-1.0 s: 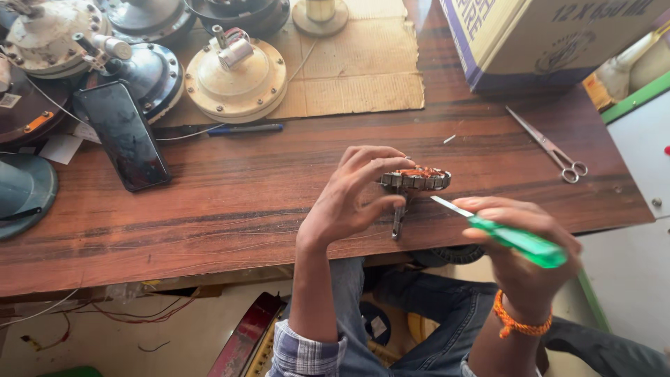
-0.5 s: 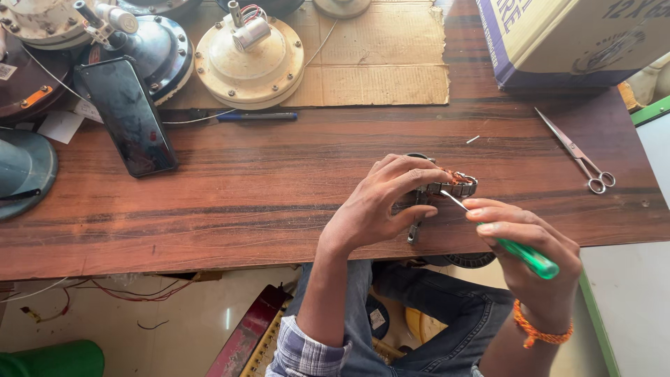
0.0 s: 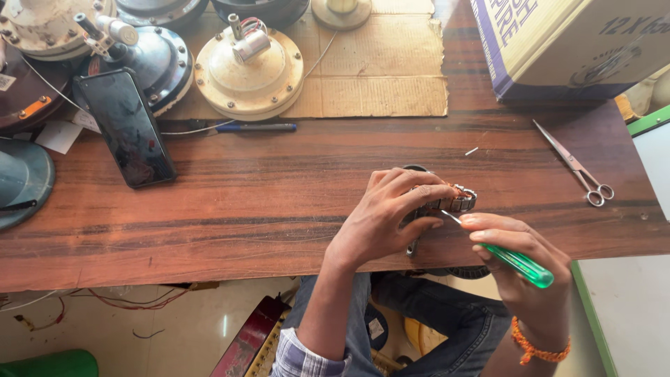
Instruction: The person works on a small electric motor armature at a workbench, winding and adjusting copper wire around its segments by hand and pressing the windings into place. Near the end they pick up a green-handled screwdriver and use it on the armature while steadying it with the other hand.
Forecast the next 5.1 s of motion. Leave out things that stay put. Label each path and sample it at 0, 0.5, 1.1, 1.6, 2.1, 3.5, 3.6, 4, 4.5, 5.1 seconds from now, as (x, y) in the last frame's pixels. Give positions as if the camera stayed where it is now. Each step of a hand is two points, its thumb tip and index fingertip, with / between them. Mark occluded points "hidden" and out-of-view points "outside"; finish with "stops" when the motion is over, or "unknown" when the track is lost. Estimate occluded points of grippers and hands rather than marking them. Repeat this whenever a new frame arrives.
green-handled screwdriver: (500, 251) (495, 236) (501, 276) (544, 254) (528, 248) (506, 253) (507, 251) (493, 252) (451, 257) (480, 249)
left hand: (440, 226)/(454, 190) (440, 214)/(451, 187) (445, 221)/(456, 190) (450, 217)/(450, 183) (451, 217)/(454, 180) (438, 217)/(446, 182) (437, 216)/(445, 184) (436, 210)/(444, 181) (428, 207)/(437, 179) (434, 205)/(435, 173)
right hand: (471, 243)/(477, 232) (460, 227)/(466, 201) (470, 260)/(474, 244) (504, 244)/(507, 232) (491, 240)/(492, 225) (471, 239)/(476, 226) (468, 236)/(475, 222) (455, 231)/(462, 217) (427, 234)/(439, 214) (452, 226)/(452, 217)

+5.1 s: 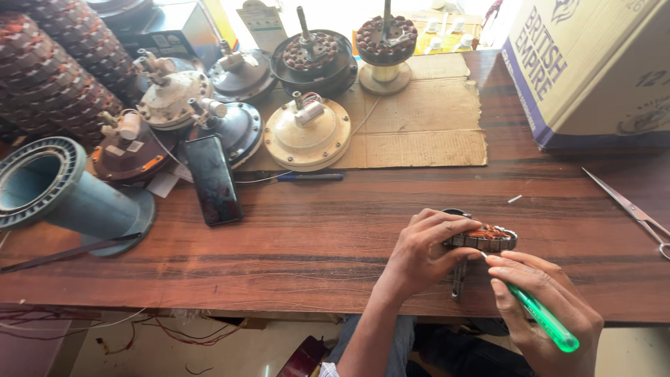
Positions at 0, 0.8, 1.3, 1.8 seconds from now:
green-handled screwdriver: (530, 304) (595, 305) (579, 303) (540, 310)
copper-wound motor armature with shaft: (477, 239) (487, 247) (493, 249) (492, 243)
left hand: (478, 255)/(477, 223) (490, 264)/(489, 230) (486, 264)/(494, 230) (494, 259)/(497, 230)
right hand: (497, 278)/(497, 269) (556, 297)/(565, 278) (537, 292)/(542, 274) (506, 283)/(520, 269)

